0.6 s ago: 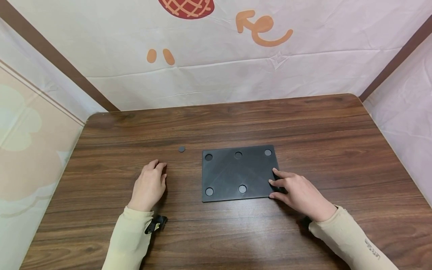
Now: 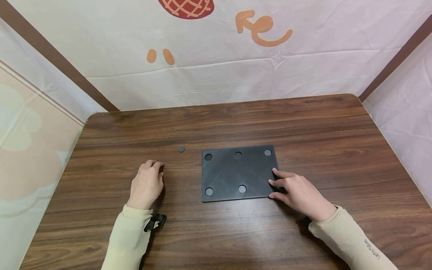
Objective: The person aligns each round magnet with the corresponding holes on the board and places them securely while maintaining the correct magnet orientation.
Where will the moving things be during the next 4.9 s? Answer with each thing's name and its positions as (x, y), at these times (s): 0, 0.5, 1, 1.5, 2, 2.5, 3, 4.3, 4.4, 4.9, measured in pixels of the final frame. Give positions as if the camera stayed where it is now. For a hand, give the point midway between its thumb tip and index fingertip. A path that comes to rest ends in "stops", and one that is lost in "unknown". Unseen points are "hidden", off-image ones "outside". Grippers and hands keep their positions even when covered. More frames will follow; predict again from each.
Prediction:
left hand: (153, 168) (149, 169) (149, 169) (149, 169) (145, 167) (145, 167) (152, 166) (172, 163) (173, 163) (180, 162)

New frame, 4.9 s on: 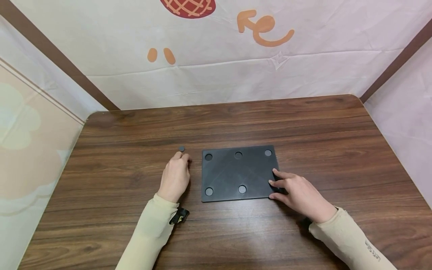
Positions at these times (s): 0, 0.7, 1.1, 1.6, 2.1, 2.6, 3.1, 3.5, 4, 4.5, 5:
left hand: (180, 161) (187, 160) (192, 158) (197, 158) (200, 155) (200, 156) (201, 156) (200, 156) stops

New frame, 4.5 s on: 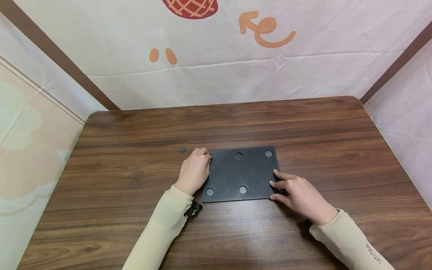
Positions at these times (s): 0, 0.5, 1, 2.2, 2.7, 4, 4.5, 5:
left hand: (202, 160) (202, 159) (199, 157) (190, 154) (187, 152) (180, 155) stops

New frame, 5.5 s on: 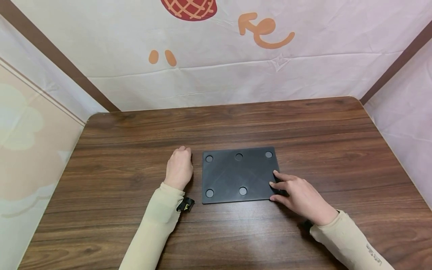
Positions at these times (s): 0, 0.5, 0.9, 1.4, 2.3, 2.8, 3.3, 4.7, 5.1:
left hand: (179, 157) (179, 155) (180, 155) (181, 156) (179, 156) (179, 156) (181, 159) (190, 164) (194, 165)

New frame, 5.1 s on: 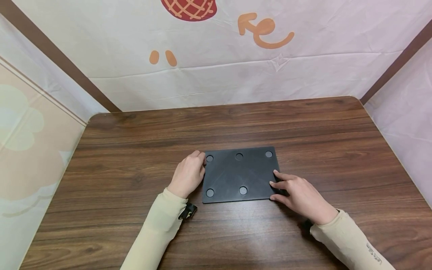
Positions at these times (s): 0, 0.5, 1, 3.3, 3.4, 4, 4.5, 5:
left hand: (194, 165) (197, 164) (203, 163) (223, 158) (224, 157) (227, 154) (230, 153) (231, 155)

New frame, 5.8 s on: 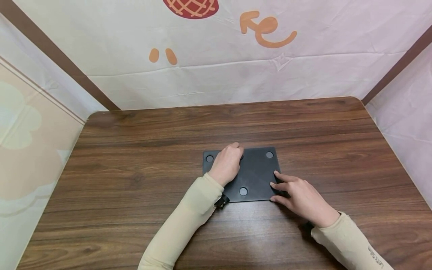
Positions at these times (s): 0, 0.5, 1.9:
left hand: (230, 158) (229, 161) (229, 168)

